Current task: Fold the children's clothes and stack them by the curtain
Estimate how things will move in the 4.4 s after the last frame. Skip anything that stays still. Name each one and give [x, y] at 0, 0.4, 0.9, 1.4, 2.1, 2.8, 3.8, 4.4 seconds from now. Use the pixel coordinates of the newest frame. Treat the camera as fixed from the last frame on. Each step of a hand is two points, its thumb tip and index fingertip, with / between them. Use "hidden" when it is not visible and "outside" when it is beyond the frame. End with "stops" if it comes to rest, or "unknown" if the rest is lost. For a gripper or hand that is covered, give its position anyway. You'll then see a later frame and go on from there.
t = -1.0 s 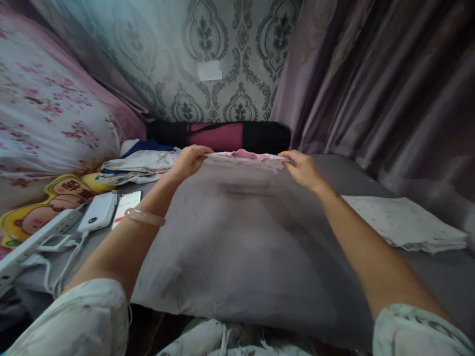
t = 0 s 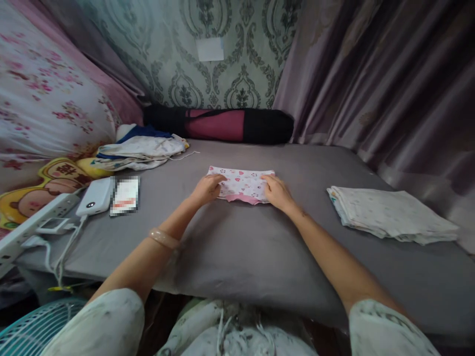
left hand: [217, 186]/[228, 181] [242, 185]/[239, 176] [242, 186]/[240, 180] [242, 180]/[242, 173] [243, 180]/[236, 172] [235, 182]/[235, 173] [227, 176]/[222, 171] [223, 178]/[219, 171]
right hand: [268, 185]/[260, 178] [245, 185]/[244, 175] [245, 185]/[243, 179] [245, 181]/[243, 173] [247, 180]/[251, 172] unknown

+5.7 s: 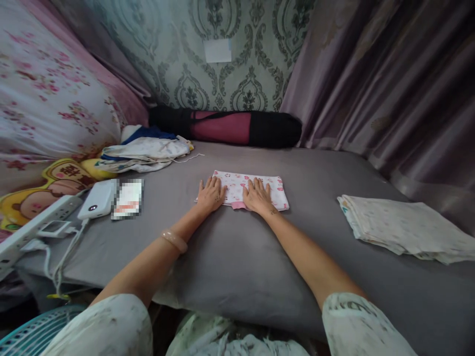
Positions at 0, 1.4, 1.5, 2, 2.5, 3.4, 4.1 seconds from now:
left hand: [226, 187]/[221, 180] [203, 183]/[207, 176] [204, 180]/[207, 176] [204, 177]/[209, 174] [227, 190]/[226, 180] stops
right hand: [245, 188]/[250, 180] [215, 182]/[220, 176] [215, 181]/[219, 175] [209, 178]/[211, 172] [232, 182]/[233, 175] [242, 187]/[245, 179] [260, 187]/[264, 180]

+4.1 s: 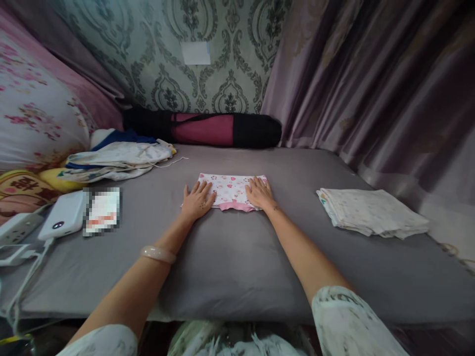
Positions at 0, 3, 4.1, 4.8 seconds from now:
white baby top with pink print and pink collar: [232, 192] [331, 191] [371, 205] [383, 205]
left hand: [215, 194]/[213, 184] [290, 177]/[282, 180] unknown
right hand: [247, 187]/[250, 179] [356, 179]/[363, 180] [416, 195]/[425, 196] [396, 196]/[393, 193]

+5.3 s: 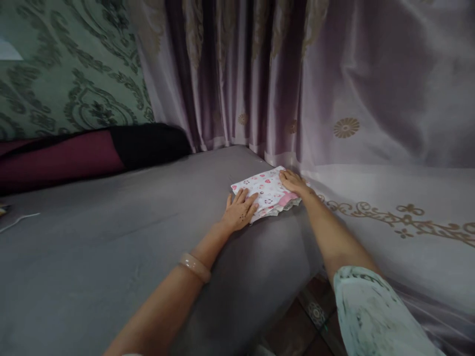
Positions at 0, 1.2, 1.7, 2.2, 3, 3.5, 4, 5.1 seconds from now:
white baby shirt with blue trim and ties: hidden outside outside outside outside outside hidden [108, 239]
left hand: [256, 205]/[257, 195] [108, 251]/[110, 236] [96, 254]/[99, 238] [87, 255]/[96, 239] outside outside unknown
right hand: [281, 173]/[280, 170] [247, 181]/[248, 179] unknown

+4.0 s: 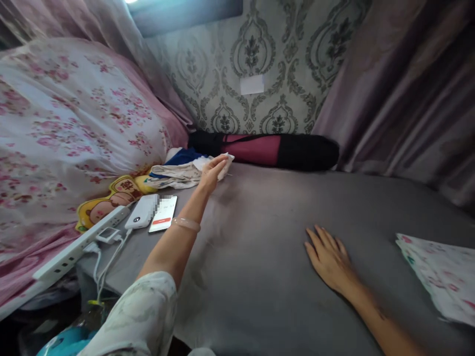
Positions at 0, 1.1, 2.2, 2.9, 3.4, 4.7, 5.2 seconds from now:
white baby shirt with blue trim and ties: hidden [282, 219] [259, 218] [283, 219] [281, 239] [289, 206] [292, 186]
right hand: [308, 244]/[307, 231] [262, 273]/[257, 249] [277, 193]/[272, 195] [357, 200]/[346, 207] [322, 222]/[321, 223] [359, 169]/[350, 175] [358, 150]/[353, 154]

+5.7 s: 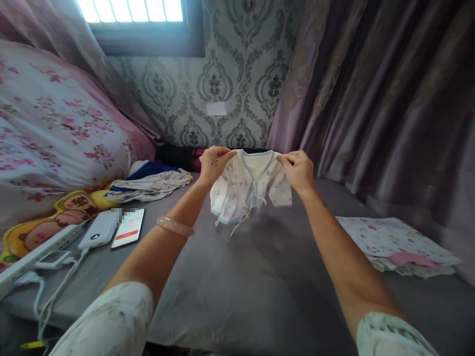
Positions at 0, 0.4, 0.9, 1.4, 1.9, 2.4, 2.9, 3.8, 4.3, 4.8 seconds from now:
white baby shirt with blue trim and ties: [249, 185] [254, 183] [246, 225] [242, 241] [243, 241] [242, 219] [241, 214] stops
left hand: [236, 152]/[234, 154] [230, 153]/[231, 155] [221, 167]/[217, 171] [226, 203]/[226, 205] [230, 202]/[227, 205] [230, 190]/[227, 191] [225, 187]/[220, 183] [209, 209]/[209, 206] unknown
right hand: [279, 154]/[278, 158] [282, 154]/[280, 159] [279, 170]/[279, 179] [262, 206]/[262, 209] [259, 207]/[259, 208] [256, 192]/[257, 194] [263, 187]/[261, 188] [285, 211]/[285, 211] [293, 198]/[296, 195] [294, 199]/[295, 195]

